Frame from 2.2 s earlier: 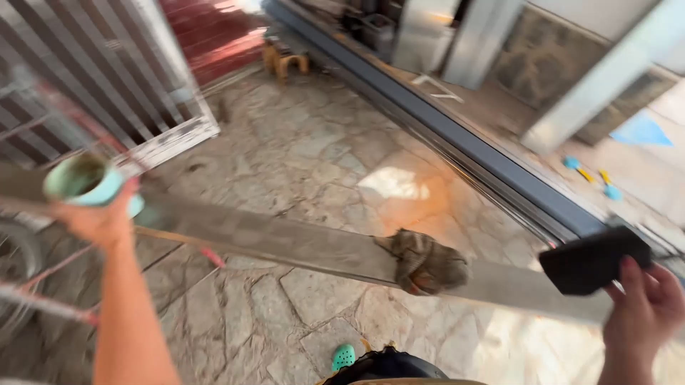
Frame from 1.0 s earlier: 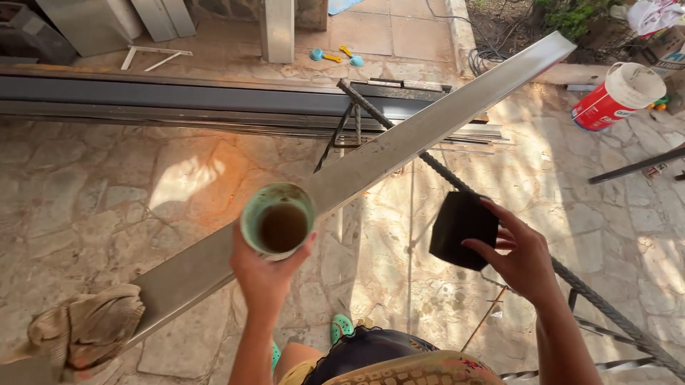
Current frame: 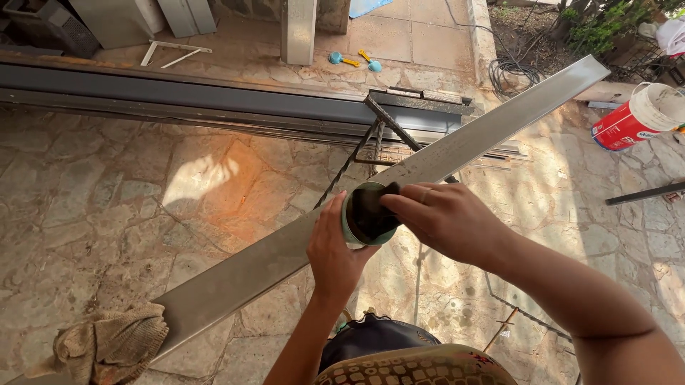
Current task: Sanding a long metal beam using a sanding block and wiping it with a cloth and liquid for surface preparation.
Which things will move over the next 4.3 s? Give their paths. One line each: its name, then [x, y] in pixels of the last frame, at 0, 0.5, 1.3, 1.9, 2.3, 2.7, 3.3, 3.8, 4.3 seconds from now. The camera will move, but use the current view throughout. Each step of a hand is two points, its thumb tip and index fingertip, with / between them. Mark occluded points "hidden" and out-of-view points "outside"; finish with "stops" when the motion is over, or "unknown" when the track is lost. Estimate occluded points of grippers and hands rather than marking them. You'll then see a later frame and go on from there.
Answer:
mint green plastic cup: [368, 215] [351, 209] [334, 206] [264, 234] [238, 253] [232, 247] stops
black sandpaper sheet: [374, 210] [351, 212] [324, 190] [382, 136] [422, 157] [432, 166] [415, 178] [437, 186] [431, 171]
left hand: [386, 234]/[346, 195] [369, 229]/[336, 188] [350, 226]/[309, 186] [297, 245]/[245, 220] [276, 253]/[217, 244] [275, 263]/[184, 265] [113, 291]/[86, 299] [100, 298]/[85, 306] [100, 297]/[88, 306]
right hand: [398, 207]/[385, 207] [348, 228]/[345, 227] [326, 185]/[319, 170] [399, 127]/[399, 85] [442, 172]/[440, 153] [414, 196]/[419, 154] [392, 225]/[396, 165] [420, 220]/[420, 169] [398, 207]/[397, 157]

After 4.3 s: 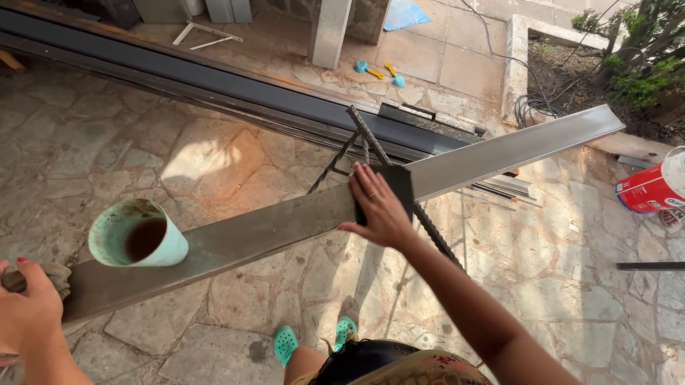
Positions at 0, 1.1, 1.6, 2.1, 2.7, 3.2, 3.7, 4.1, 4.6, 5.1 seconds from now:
black sandpaper sheet: [383, 195] [390, 207] [375, 212] [405, 207] [346, 216] [354, 225] [386, 209] [375, 197] [381, 213] [437, 183]
right hand: [339, 226]/[352, 173] [345, 240]/[361, 187] [334, 243]/[349, 190] [356, 231]/[376, 186] [304, 249]/[323, 195] [307, 256]/[331, 203] [336, 228]/[361, 185] [328, 211]/[353, 172] [327, 234]/[356, 187] [391, 189]/[414, 161]

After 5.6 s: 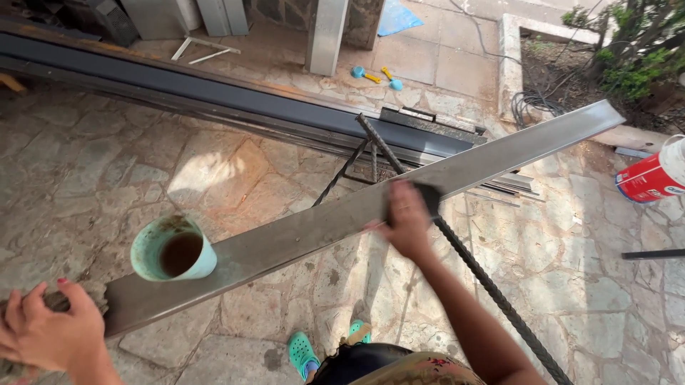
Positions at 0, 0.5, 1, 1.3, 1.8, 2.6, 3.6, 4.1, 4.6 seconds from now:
black sandpaper sheet: [413, 203] [420, 214] [392, 228] [382, 238] [411, 206] [406, 202] [403, 210] [417, 198] [393, 207]
right hand: [363, 226]/[390, 184] [371, 242]/[397, 197] [350, 268]/[378, 215] [351, 267]/[378, 213] [358, 231]/[386, 189] [352, 223]/[380, 179] [361, 239]/[380, 186] [368, 226]/[388, 178] [356, 246]/[367, 191]

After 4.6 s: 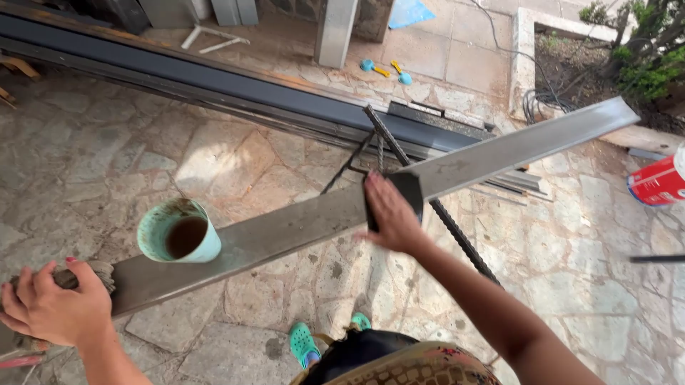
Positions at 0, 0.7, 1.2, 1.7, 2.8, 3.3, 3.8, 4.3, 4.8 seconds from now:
black sandpaper sheet: [394, 201] [400, 188] [391, 211] [390, 215] [379, 221] [371, 227] [374, 212] [357, 221] [368, 203]
right hand: [355, 239]/[368, 184] [355, 223]/[373, 171] [349, 244]/[366, 186] [351, 244]/[368, 191] [343, 258]/[355, 197] [336, 273]/[346, 207] [321, 253]/[341, 190] [313, 259]/[330, 194] [316, 240]/[338, 183]

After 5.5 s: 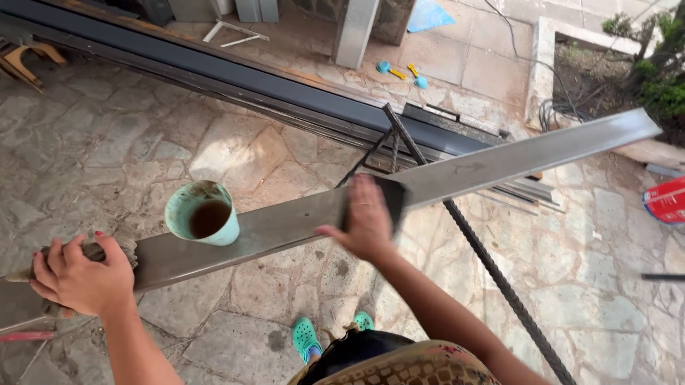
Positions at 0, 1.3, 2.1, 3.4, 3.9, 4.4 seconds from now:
black sandpaper sheet: [375, 204] [396, 202] [442, 188] [418, 182] [405, 178] [391, 184]
right hand: [317, 230]/[353, 177] [340, 219]/[377, 174] [413, 192]/[427, 162] [374, 194]/[397, 157] [363, 194]/[387, 155] [354, 199]/[373, 158]

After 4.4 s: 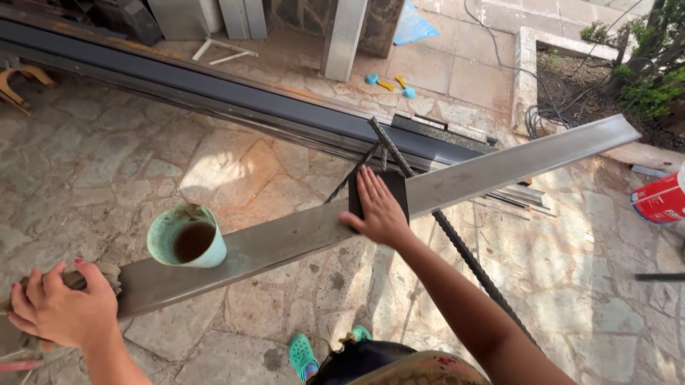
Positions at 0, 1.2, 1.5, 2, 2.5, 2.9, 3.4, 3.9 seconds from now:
black sandpaper sheet: [378, 199] [370, 201] [378, 191] [382, 202] [391, 212] [390, 214] [399, 203] [397, 197]
right hand: [342, 215]/[360, 174] [333, 224]/[352, 177] [338, 209]/[361, 168] [343, 219]/[366, 174] [355, 228]/[376, 184] [354, 231]/[374, 187] [358, 219]/[380, 179] [355, 208]/[379, 172]

